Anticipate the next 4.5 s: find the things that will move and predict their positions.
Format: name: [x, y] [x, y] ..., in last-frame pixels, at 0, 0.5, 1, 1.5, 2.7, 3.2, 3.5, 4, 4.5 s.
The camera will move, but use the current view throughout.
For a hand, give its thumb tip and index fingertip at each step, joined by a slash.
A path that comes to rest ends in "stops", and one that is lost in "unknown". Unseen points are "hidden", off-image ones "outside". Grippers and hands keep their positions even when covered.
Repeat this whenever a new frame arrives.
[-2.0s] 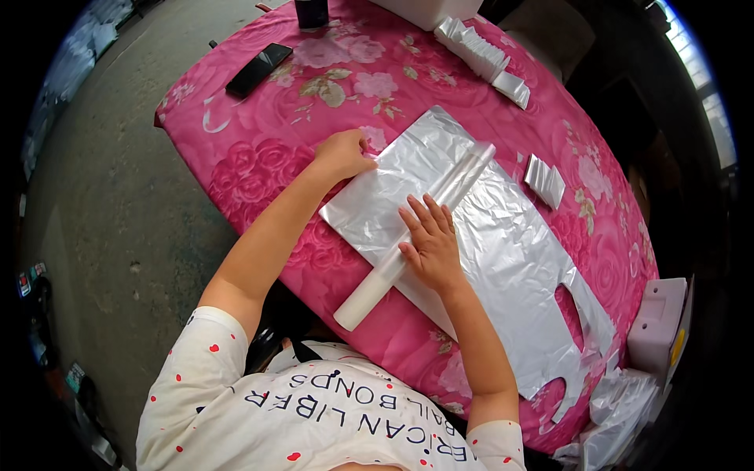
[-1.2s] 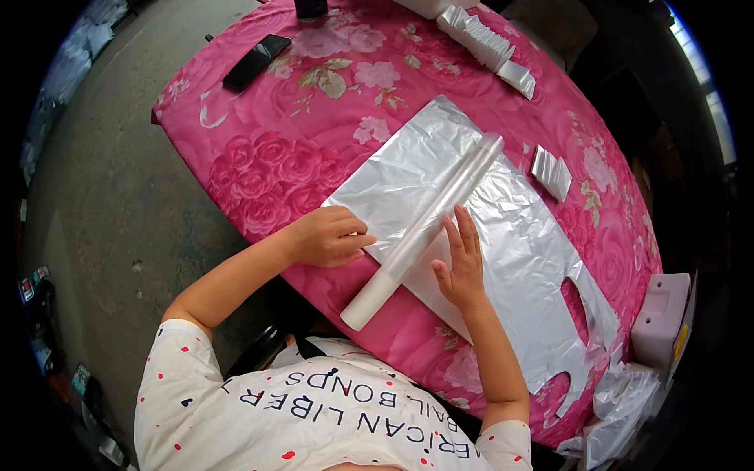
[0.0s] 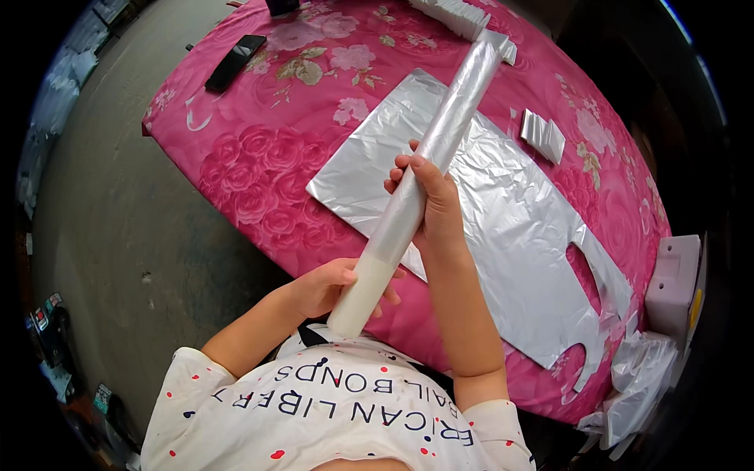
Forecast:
white plastic tube: [417, 186] [501, 230] [498, 238] [416, 283] [429, 299] [496, 271] [496, 271] [569, 286] [524, 225]
thin translucent plastic bag: [434, 153] [500, 191] [502, 203] [439, 260] [482, 252] [497, 245] [492, 243] [482, 249] [470, 256]
left hand: [356, 276]/[398, 272] [440, 321]/[434, 303] [431, 310]/[432, 293] [371, 321]/[366, 313] [356, 297]/[372, 270] [437, 338]/[472, 296] [431, 345]/[461, 299] [435, 344]/[462, 301] [424, 357]/[454, 321]
right hand: [418, 155]/[413, 144] [474, 223]/[448, 196] [449, 239]/[446, 218] [513, 209]/[516, 203] [550, 214]/[546, 217] [532, 209]/[529, 210] [511, 251]/[524, 224] [557, 290]/[573, 275] [517, 235]/[527, 210]

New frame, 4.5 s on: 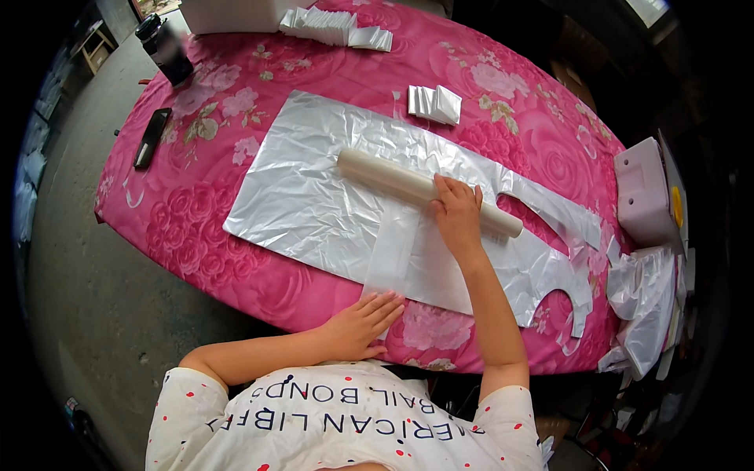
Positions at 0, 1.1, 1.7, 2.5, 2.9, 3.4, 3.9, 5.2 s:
white plastic tube: [431, 192] [436, 175] stops
thin translucent plastic bag: [395, 241] [389, 266] [397, 240] [403, 232] [391, 267] [393, 272] [398, 243] [380, 240]
left hand: [385, 351]/[401, 308] [369, 290]/[384, 261] [390, 284]/[394, 245] [380, 262]/[396, 243] [365, 300]/[386, 281] [372, 291]/[390, 271] [379, 245]/[370, 211] [284, 316]/[295, 315]
right hand: [436, 204]/[437, 177] [403, 278]/[396, 266] [407, 244]/[409, 256] [421, 244]/[411, 225] [408, 290]/[399, 273] [412, 284]/[404, 272] [412, 247]/[414, 263] [356, 247]/[369, 211]

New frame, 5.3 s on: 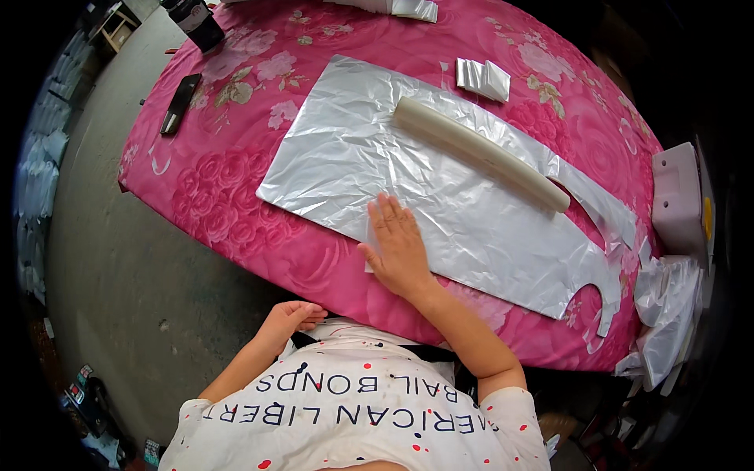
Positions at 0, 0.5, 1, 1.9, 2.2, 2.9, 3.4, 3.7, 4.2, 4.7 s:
white plastic tube: [484, 152] [484, 152] [484, 152] [488, 202] [508, 223] [527, 244] [533, 244] [512, 239] [512, 241] [519, 240]
thin translucent plastic bag: [386, 239] [311, 309] [493, 76] [514, 91] stops
thin translucent plastic bag: [448, 185] [448, 185] [448, 185] [448, 185] [448, 185] [466, 199] [434, 188] [414, 176] [434, 178] [434, 178]
left hand: [310, 305]/[321, 309] [319, 320]/[318, 320] [328, 295]/[314, 242] [436, 251]/[451, 201] [482, 269]/[501, 210] [509, 280]/[532, 233] [411, 186]/[409, 190] [322, 155]/[320, 152] [481, 249]/[502, 220] [481, 256]/[497, 220]
right hand: [361, 245]/[374, 203] [311, 313]/[295, 285] [504, 88]/[503, 95] [494, 258]/[508, 233] [542, 258]/[562, 237] [599, 294]/[603, 299] [485, 303]/[507, 287] [468, 317]/[486, 318] [470, 316]/[482, 318] [528, 181]/[519, 210]

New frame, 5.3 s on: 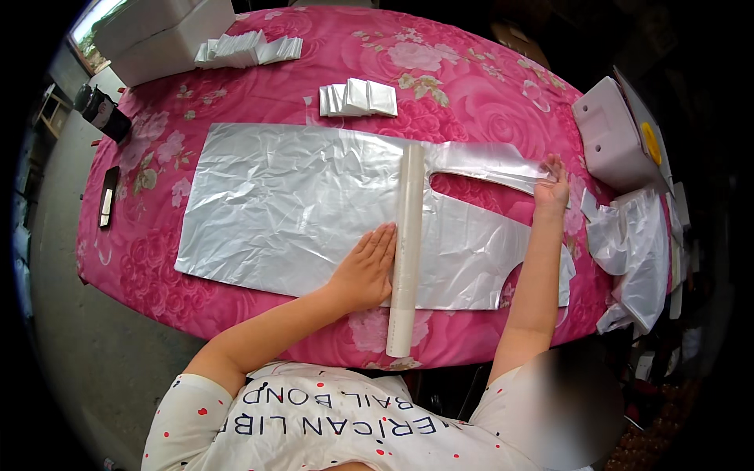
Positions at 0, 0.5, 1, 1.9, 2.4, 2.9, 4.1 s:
white plastic tube: [408, 247] [408, 247] [408, 247] [406, 250] [359, 245] [266, 231] [263, 220]
thin translucent plastic bag: [336, 212] [318, 210] [293, 209] [293, 209] [271, 211] [236, 211] [251, 191]
left hand: [386, 274]/[392, 235] [387, 273]/[388, 234] [397, 273]/[402, 235] [393, 271]/[398, 231] [279, 238]/[266, 197] [206, 311]/[188, 284] [272, 331]/[283, 307]
right hand: [563, 166]/[560, 158] [393, 91]/[377, 74] [195, 267]/[181, 235] [405, 289]/[405, 261] [315, 306]/[303, 272] [278, 247]/[265, 217] [232, 212]/[241, 197]

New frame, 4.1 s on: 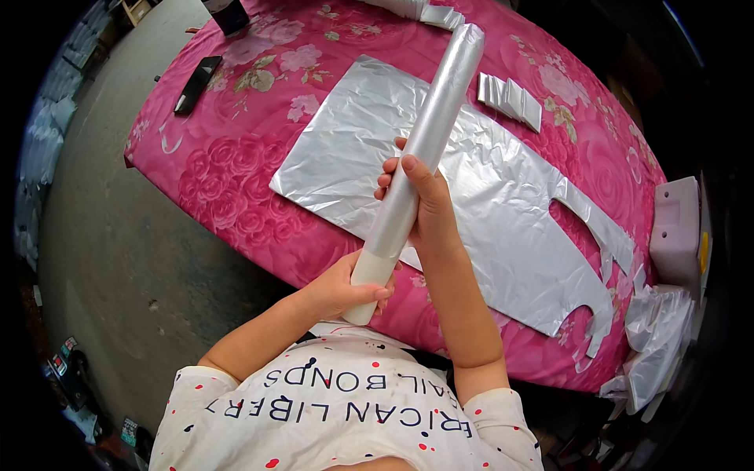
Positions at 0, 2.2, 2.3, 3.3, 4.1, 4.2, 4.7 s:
white plastic tube: [415, 177] [414, 252] [421, 245] [473, 185] [490, 157] stops
thin translucent plastic bag: [426, 144] [454, 218] [452, 217] [453, 222] [450, 245] stops
left hand: [388, 294]/[396, 270] [361, 267]/[370, 241] [378, 252]/[389, 226] [427, 326]/[446, 276] [394, 310]/[412, 295] [401, 308]/[426, 288] [419, 249]/[444, 235]
right hand: [410, 157]/[400, 143] [520, 171]/[519, 178] [516, 169]/[515, 176] [483, 202]/[487, 173] [453, 268]/[447, 245] [452, 264]/[448, 243] [457, 253]/[457, 242]

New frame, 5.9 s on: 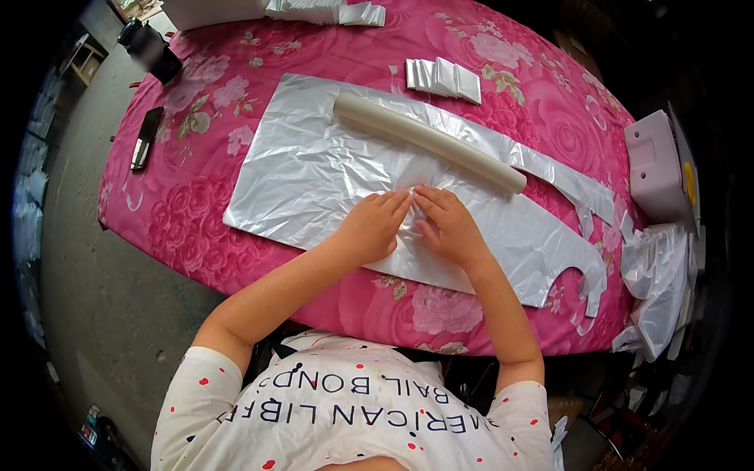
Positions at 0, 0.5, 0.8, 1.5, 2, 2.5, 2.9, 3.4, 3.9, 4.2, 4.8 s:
white plastic tube: [431, 141] [431, 141] [431, 141] [431, 141] [431, 141] [431, 141] [431, 141] [431, 141] [437, 150] [440, 218] [472, 234]
thin translucent plastic bag: [411, 203] [406, 242] [410, 214] [417, 214] [407, 212] [307, 288] [303, 318] [471, 76] [478, 91] stops
left hand: [394, 233]/[408, 199] [387, 270]/[402, 242] [392, 225]/[384, 191] [428, 247]/[417, 187] [404, 249]/[395, 189] [293, 325]/[307, 331] [305, 320]/[304, 312] [302, 274]/[304, 261] [334, 268]/[339, 255] [426, 250]/[428, 201] [469, 269]/[477, 216]
right hand: [425, 219]/[418, 196] [426, 251]/[417, 245] [426, 219]/[424, 231] [426, 211]/[429, 229] [413, 215]/[418, 188] [285, 316]/[292, 257] [313, 307]/[314, 297] [477, 76]/[477, 82] [478, 185]/[486, 167] [465, 262]/[475, 238] [584, 270]/[590, 265]

